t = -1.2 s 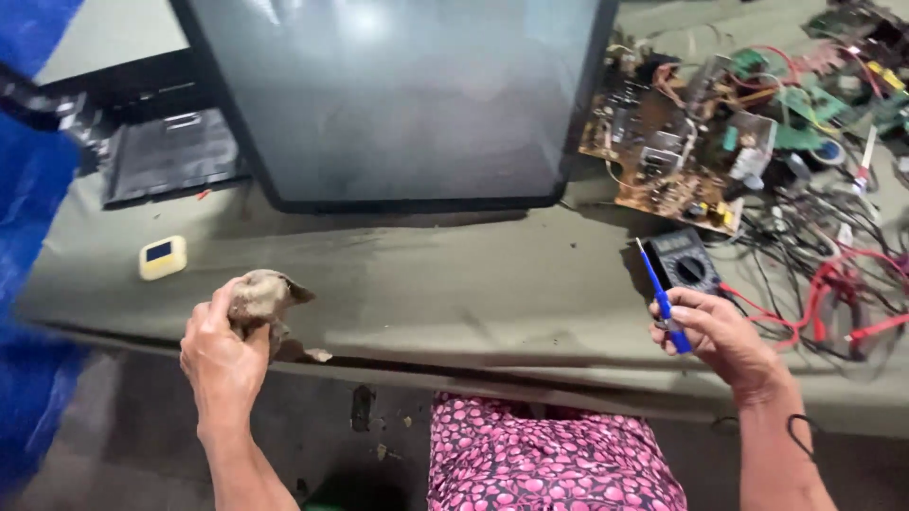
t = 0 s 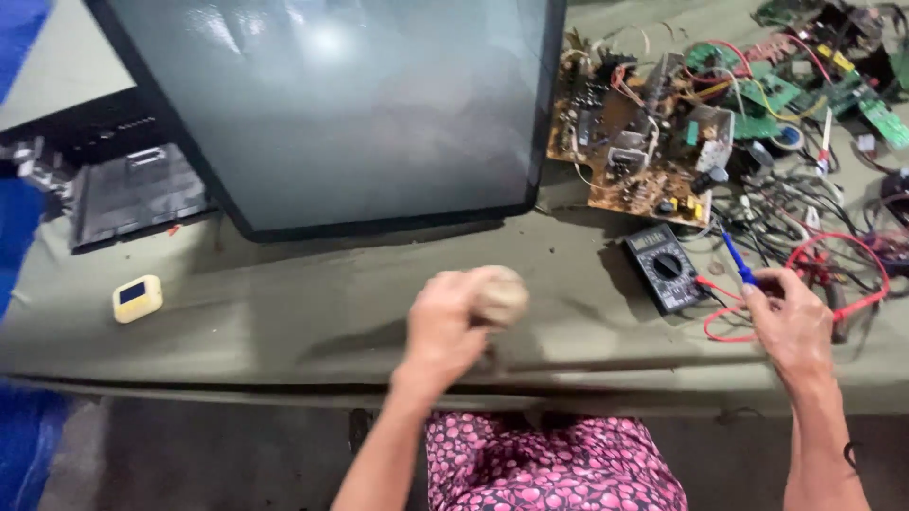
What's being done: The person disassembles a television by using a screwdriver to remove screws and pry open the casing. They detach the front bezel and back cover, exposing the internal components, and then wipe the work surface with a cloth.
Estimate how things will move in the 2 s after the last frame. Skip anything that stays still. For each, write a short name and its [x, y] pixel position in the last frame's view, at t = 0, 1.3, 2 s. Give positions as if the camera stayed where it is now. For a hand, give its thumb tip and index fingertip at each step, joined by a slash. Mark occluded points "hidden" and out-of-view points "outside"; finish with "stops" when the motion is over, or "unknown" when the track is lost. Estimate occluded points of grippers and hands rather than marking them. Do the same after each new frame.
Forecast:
crumpled brownish cloth: [496, 298] [637, 292] [481, 258]
blue screwdriver: [740, 264] [703, 251] [703, 251]
left hand: [481, 329]/[508, 280] [617, 318]/[638, 280] [454, 264]/[475, 241]
right hand: [748, 289]/[752, 280] [727, 260]/[726, 236] [666, 277]/[659, 257]

